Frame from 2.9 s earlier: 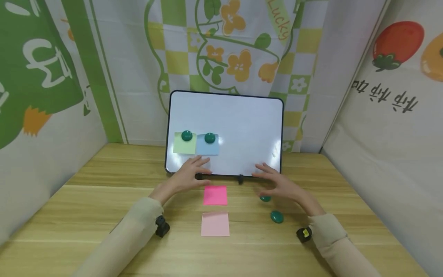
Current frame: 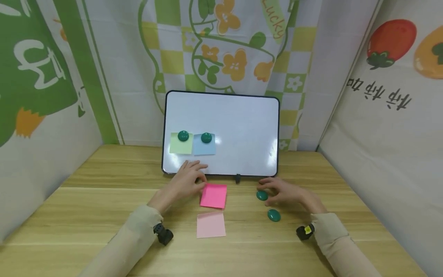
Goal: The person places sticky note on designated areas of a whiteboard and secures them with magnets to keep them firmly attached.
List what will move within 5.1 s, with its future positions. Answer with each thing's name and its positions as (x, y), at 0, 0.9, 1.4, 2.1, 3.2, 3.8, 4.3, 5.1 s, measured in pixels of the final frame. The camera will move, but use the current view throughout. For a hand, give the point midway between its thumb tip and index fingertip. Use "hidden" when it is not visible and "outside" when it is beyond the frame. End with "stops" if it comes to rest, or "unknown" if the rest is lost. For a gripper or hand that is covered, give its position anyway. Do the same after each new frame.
hot pink sticky note: (213, 196) (214, 193) (214, 191) (214, 189) (220, 179) (227, 169) (231, 162) (231, 154)
round green magnet: (262, 195) (263, 197) (263, 196) (261, 191) (258, 179) (253, 171) (248, 164) (239, 152)
left hand: (200, 184) (200, 181) (201, 180) (200, 177) (206, 167) (211, 158) (215, 151) (216, 145)
right hand: (255, 194) (254, 196) (254, 195) (252, 191) (250, 179) (246, 172) (240, 165) (231, 153)

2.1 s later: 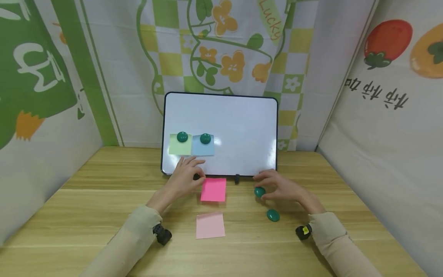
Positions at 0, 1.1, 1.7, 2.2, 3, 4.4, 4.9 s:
hot pink sticky note: (213, 189) (219, 179) (226, 170) (229, 163) (229, 154) (227, 147) (227, 147)
round green magnet: (260, 192) (256, 179) (252, 171) (246, 164) (237, 153) (229, 142) (229, 140)
left hand: (199, 178) (205, 168) (210, 159) (214, 152) (215, 145) (214, 138) (215, 138)
right hand: (251, 192) (249, 179) (245, 172) (239, 165) (230, 154) (222, 142) (222, 140)

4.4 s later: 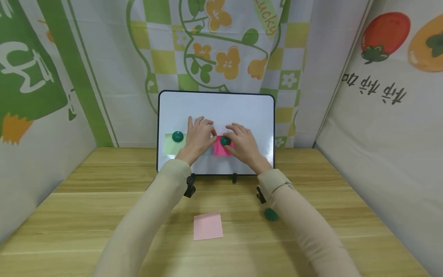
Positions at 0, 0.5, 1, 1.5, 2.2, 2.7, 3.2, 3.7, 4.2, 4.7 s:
left hand: (210, 137) (211, 137) (211, 134) (211, 133) (210, 132) (209, 134) (206, 135) (206, 139) (203, 145) (202, 152)
right hand: (218, 141) (218, 139) (218, 139) (217, 138) (220, 138) (228, 141) (230, 144) (231, 149) (235, 152) (240, 159)

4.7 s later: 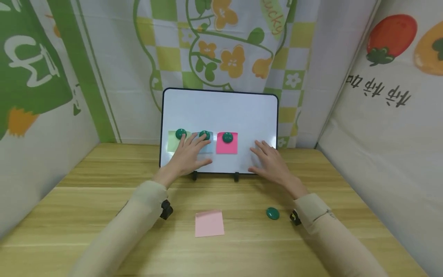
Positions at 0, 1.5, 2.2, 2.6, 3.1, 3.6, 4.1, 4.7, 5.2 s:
pale pink sticky note: (209, 223) (209, 223) (209, 223) (209, 223) (209, 223) (208, 223) (203, 222) (205, 218) (212, 207)
left hand: (205, 150) (206, 169) (204, 187) (202, 194) (200, 203) (197, 211) (195, 208) (195, 203) (201, 192)
right hand: (243, 158) (251, 183) (255, 196) (258, 201) (260, 205) (262, 208) stops

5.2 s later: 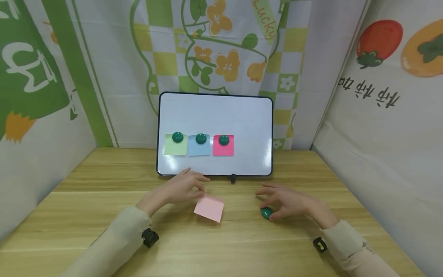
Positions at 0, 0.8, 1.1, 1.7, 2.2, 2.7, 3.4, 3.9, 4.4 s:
pale pink sticky note: (209, 209) (229, 184) (235, 177) (241, 168) (245, 161) (245, 159) (245, 154) (244, 152) (243, 149)
round green magnet: (267, 212) (260, 202) (254, 193) (248, 173) (250, 161) (251, 156) (251, 151) (250, 146) (248, 143)
left hand: (198, 193) (214, 175) (219, 168) (226, 159) (229, 153) (229, 150) (232, 145) (233, 142) (235, 138)
right hand: (258, 211) (251, 203) (245, 194) (239, 174) (242, 162) (243, 157) (243, 151) (241, 146) (240, 143)

